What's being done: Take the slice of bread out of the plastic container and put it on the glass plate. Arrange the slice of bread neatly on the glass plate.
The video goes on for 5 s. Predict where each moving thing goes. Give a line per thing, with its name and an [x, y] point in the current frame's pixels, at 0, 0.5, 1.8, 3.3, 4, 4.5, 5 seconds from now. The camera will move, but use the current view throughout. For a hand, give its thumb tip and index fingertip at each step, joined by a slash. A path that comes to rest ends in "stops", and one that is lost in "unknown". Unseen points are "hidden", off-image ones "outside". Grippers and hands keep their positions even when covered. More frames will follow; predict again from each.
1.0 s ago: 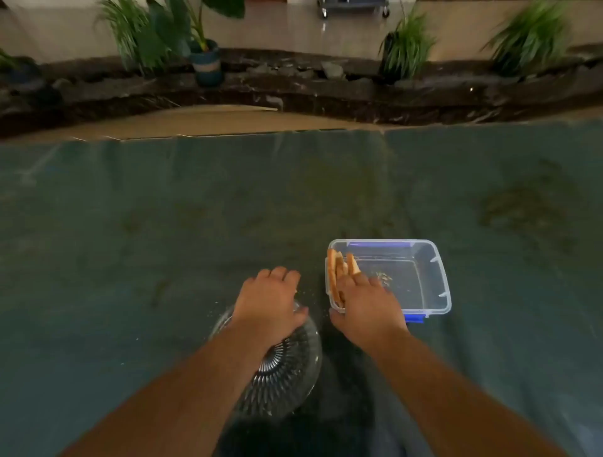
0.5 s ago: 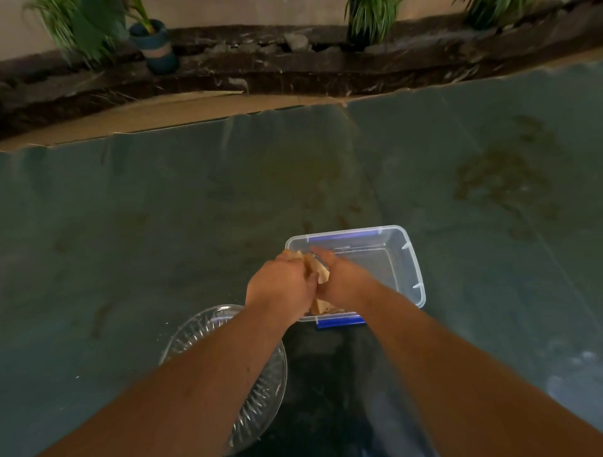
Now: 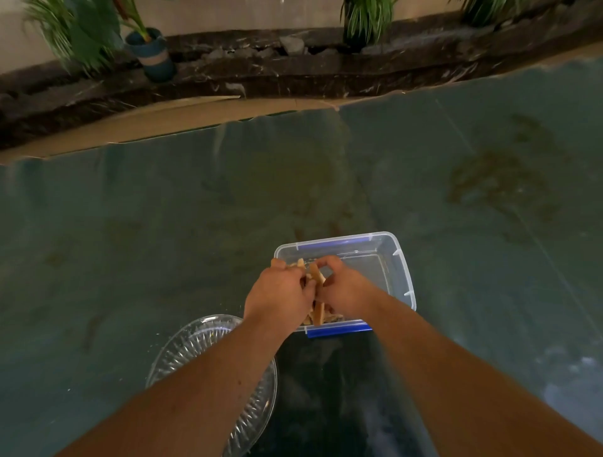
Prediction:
slice of bread: [301, 275] [304, 280] [172, 366] hidden hidden [148, 377] [148, 377]
slice of bread: [318, 290] [323, 293] [229, 347] [235, 343] stops
slice of bread: hidden hidden [273, 291] [279, 296] [254, 295] [147, 383] [149, 406]
slice of bread: hidden hidden [282, 293] [296, 292] [299, 286] [231, 364] [218, 382]
left hand: [312, 275]/[307, 281] [313, 287]/[301, 279] [154, 356]/[146, 333] [288, 270]/[269, 269] [243, 288]/[237, 278] [153, 370]/[147, 359] [143, 408]/[126, 379]
right hand: [307, 289]/[311, 268] [318, 279]/[319, 288] [239, 337]/[248, 319] [273, 288]/[299, 269] [308, 274]/[307, 268] [244, 358]/[255, 334] [233, 390]/[239, 348]

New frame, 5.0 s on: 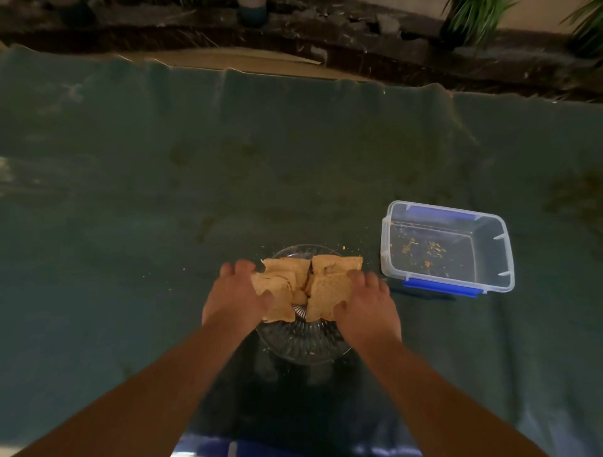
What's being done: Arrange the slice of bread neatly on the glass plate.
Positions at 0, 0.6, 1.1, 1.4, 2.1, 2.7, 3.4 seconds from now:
slice of bread: [287, 270] [287, 270] [287, 270] [287, 270] [295, 261] [285, 273] [285, 273]
slice of bread: [273, 296] [284, 295] [283, 318] [283, 338] [290, 339] [291, 320] [290, 317]
slice of bread: [328, 296] [324, 295] [330, 315] [335, 338] [326, 338] [328, 316] [329, 314]
left hand: [267, 296]/[252, 271] [295, 307]/[288, 281] [292, 299]/[291, 287] [300, 320]/[304, 301] [306, 300]/[299, 271] [297, 343]/[294, 313] [298, 343]/[289, 321]
right hand: [343, 305]/[351, 275] [315, 313]/[318, 282] [337, 296]/[322, 286] [335, 314]/[324, 307] [329, 302]/[323, 269] [327, 338]/[323, 314] [328, 339]/[328, 318]

